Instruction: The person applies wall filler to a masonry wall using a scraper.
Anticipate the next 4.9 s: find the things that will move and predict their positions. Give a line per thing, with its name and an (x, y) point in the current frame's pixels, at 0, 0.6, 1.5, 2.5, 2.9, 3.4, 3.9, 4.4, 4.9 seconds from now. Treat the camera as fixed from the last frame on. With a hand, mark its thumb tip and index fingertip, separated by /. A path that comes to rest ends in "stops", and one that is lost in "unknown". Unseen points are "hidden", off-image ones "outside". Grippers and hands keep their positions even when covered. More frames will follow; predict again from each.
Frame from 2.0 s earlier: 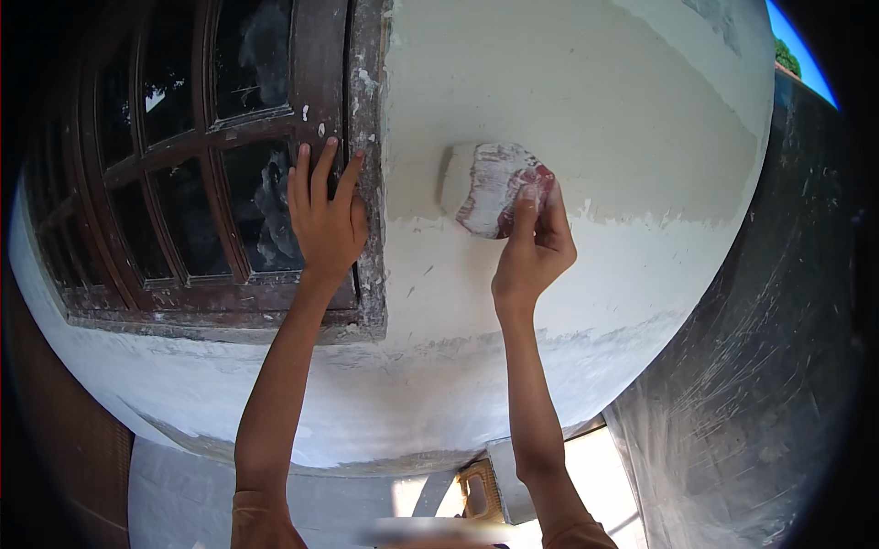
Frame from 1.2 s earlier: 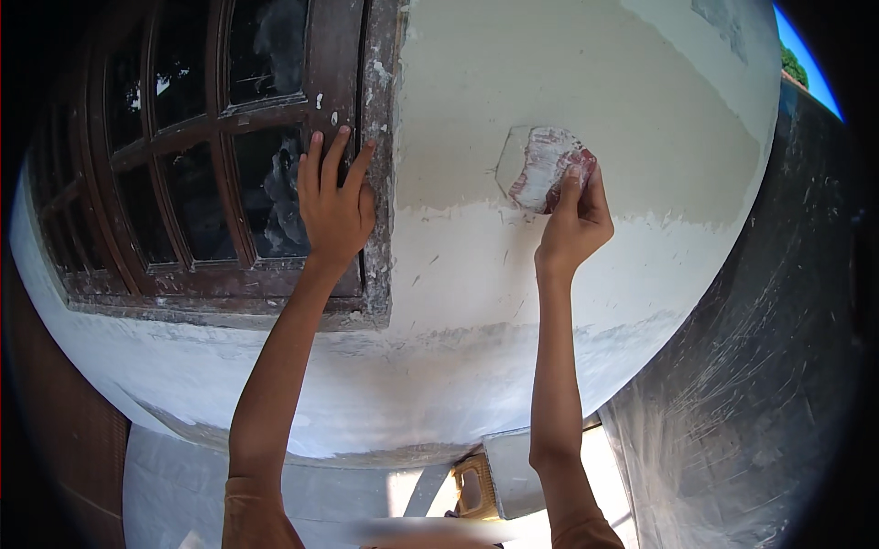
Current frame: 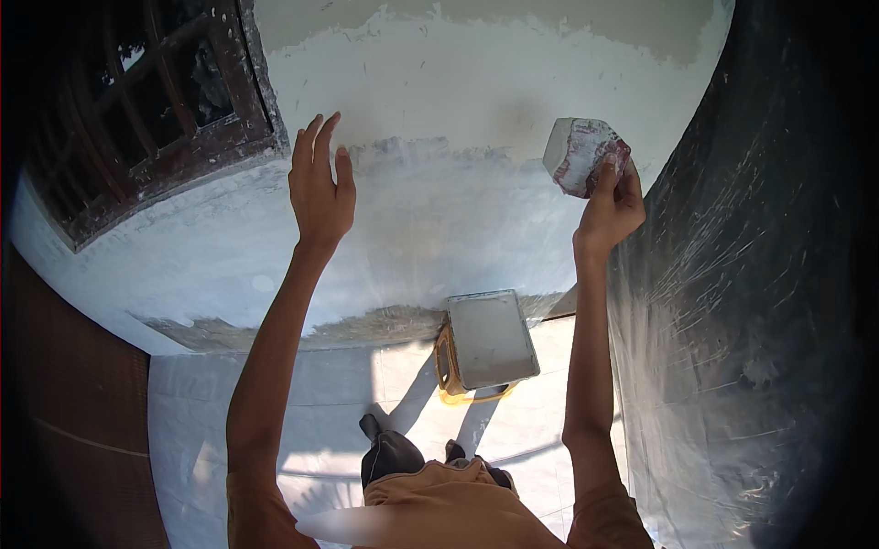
red plastic scraper coated with filler: (585, 156) (617, 265) (514, 361) (498, 384) (496, 381) (499, 373) (539, 275) (661, 174) (725, 152)
left hand: (340, 151)/(337, 118) (437, 240)/(431, 216) (457, 390)/(444, 387) (462, 396)/(460, 390) (462, 394)/(461, 390) (457, 399)/(449, 395) (467, 280)/(454, 265) (550, 143)/(543, 112) (655, 91)/(654, 64)
right hand: (608, 162)/(612, 151) (632, 266)/(635, 258) (519, 360)/(519, 351) (506, 379)/(499, 374) (504, 376)/(497, 371) (506, 365)/(501, 356) (556, 276)/(551, 267) (682, 192)/(679, 182) (738, 169)/(736, 160)

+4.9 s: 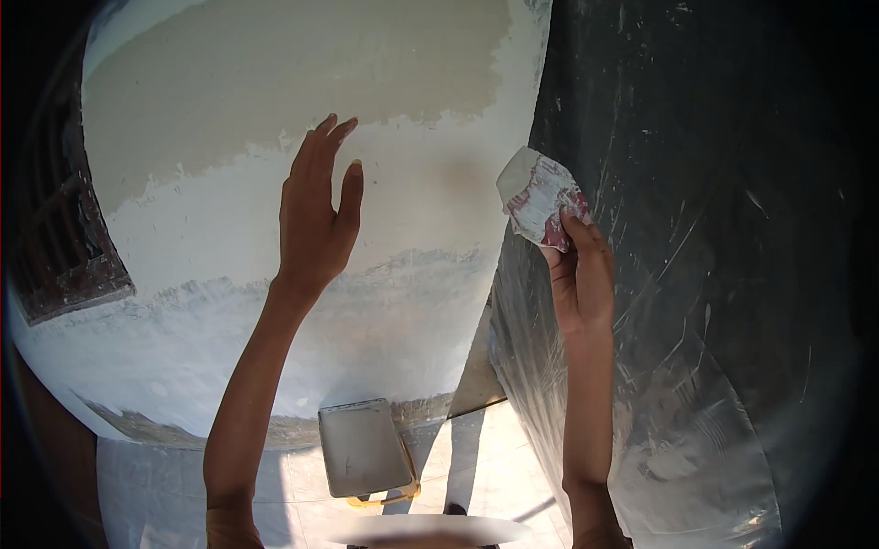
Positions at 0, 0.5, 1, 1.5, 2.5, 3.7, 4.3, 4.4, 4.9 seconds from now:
red plastic scraper coated with filler: (541, 198) (537, 165) (517, 138) (467, 142) (490, 185) (529, 125) (517, 114) (540, 118) (477, 130)
left hand: (355, 166)/(352, 125) (395, 134)/(397, 99) (400, 118)/(414, 94) (388, 122)/(399, 95) (393, 117)/(404, 94) (389, 111)/(396, 87) (388, 109)/(390, 84) (391, 109)/(394, 85) (383, 108)/(386, 84)
right hand: (569, 217)/(565, 203) (557, 176)/(554, 168) (522, 157)/(521, 142) (462, 168)/(453, 156) (503, 203)/(502, 182) (531, 130)/(547, 112) (532, 118)/(549, 102) (551, 123)/(567, 111) (494, 136)/(506, 116)

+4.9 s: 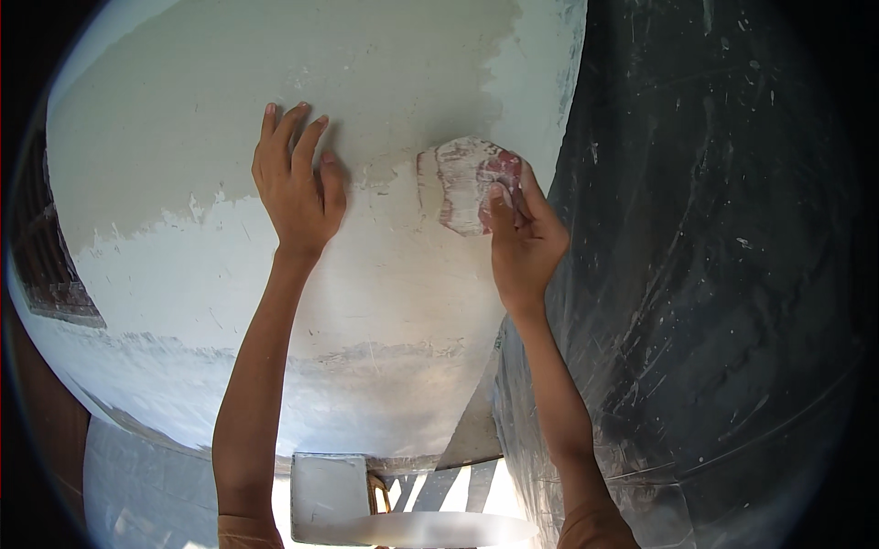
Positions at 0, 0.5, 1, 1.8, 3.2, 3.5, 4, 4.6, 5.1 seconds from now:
red plastic scraper coated with filler: (468, 185) (472, 174) (536, 163) (550, 148) (456, 140) (518, 89) (457, 151) (547, 118) (551, 124)
left hand: (322, 152)/(322, 115) (325, 156)/(328, 118) (330, 156)/(333, 116) (345, 156)/(345, 106) (330, 152)/(322, 106) stops
right hand: (494, 196)/(517, 163) (497, 181)/(516, 155) (550, 174)/(572, 153) (574, 155)/(597, 132) (486, 129)/(483, 95) (544, 93)/(554, 62) (502, 128)/(503, 95) (576, 115)/(589, 97) (584, 129)/(599, 112)

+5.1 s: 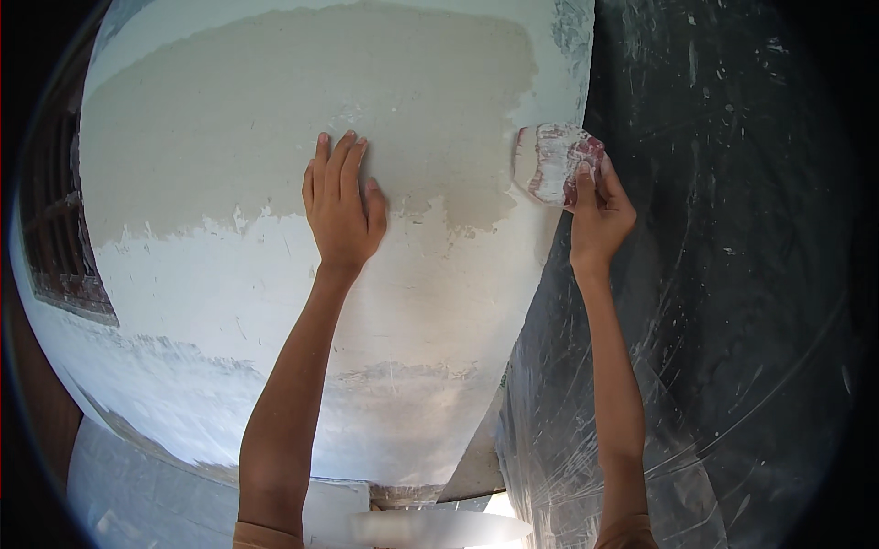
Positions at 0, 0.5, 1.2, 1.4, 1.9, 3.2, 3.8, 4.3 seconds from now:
red plastic scraper coated with filler: (558, 165) (499, 180) (557, 154) (501, 185) (558, 171) (560, 175) (490, 174) (494, 195)
right hand: (586, 168)/(599, 152) (525, 182)/(533, 157) (573, 158)/(585, 139) (520, 188)/(524, 165) (579, 173)/(594, 155) (560, 180)/(572, 162) (524, 175)/(531, 152) (534, 193)/(542, 174)

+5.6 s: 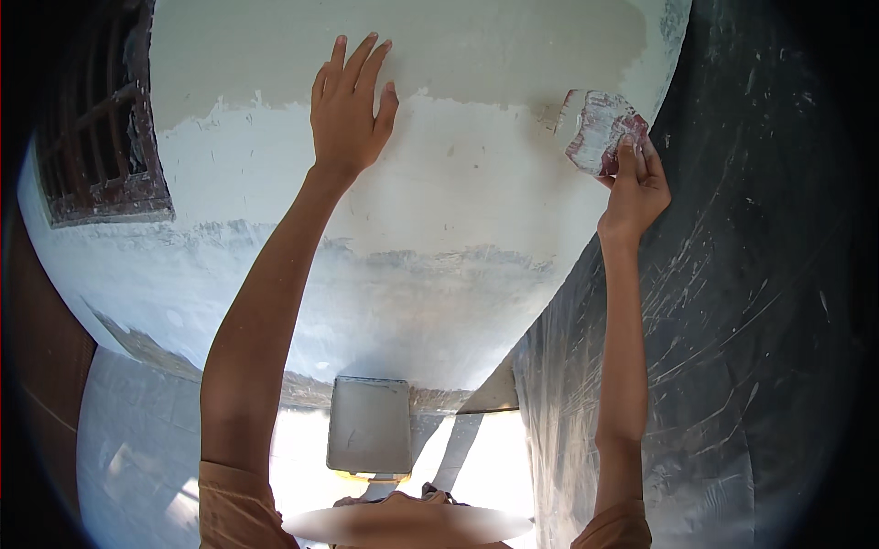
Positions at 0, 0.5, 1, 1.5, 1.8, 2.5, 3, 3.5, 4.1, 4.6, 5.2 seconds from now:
red plastic scraper coated with filler: (600, 133) (485, 220) (401, 377) (385, 436) (369, 440) (360, 458) (359, 466) (360, 468) (366, 458) (370, 410) (405, 282)
left hand: (385, 85)/(389, 44) (278, 210)/(273, 176) (284, 374)/(278, 353) (316, 440)/(308, 428) (328, 460)/(324, 454) (332, 462)/(335, 459) (331, 461)/(334, 457) (332, 462)/(334, 458) (333, 462)/(335, 459) (312, 413)/(309, 400) (278, 271)/(271, 233)
right hand: (623, 140)/(632, 133) (503, 223)/(523, 210) (412, 375)/(421, 367) (388, 436)/(395, 426) (377, 444)/(373, 434) (370, 462)/(361, 453) (368, 465)/(360, 459) (369, 466)/(360, 459) (369, 451)/(364, 441) (377, 408)/(384, 402) (425, 298)/(434, 286)

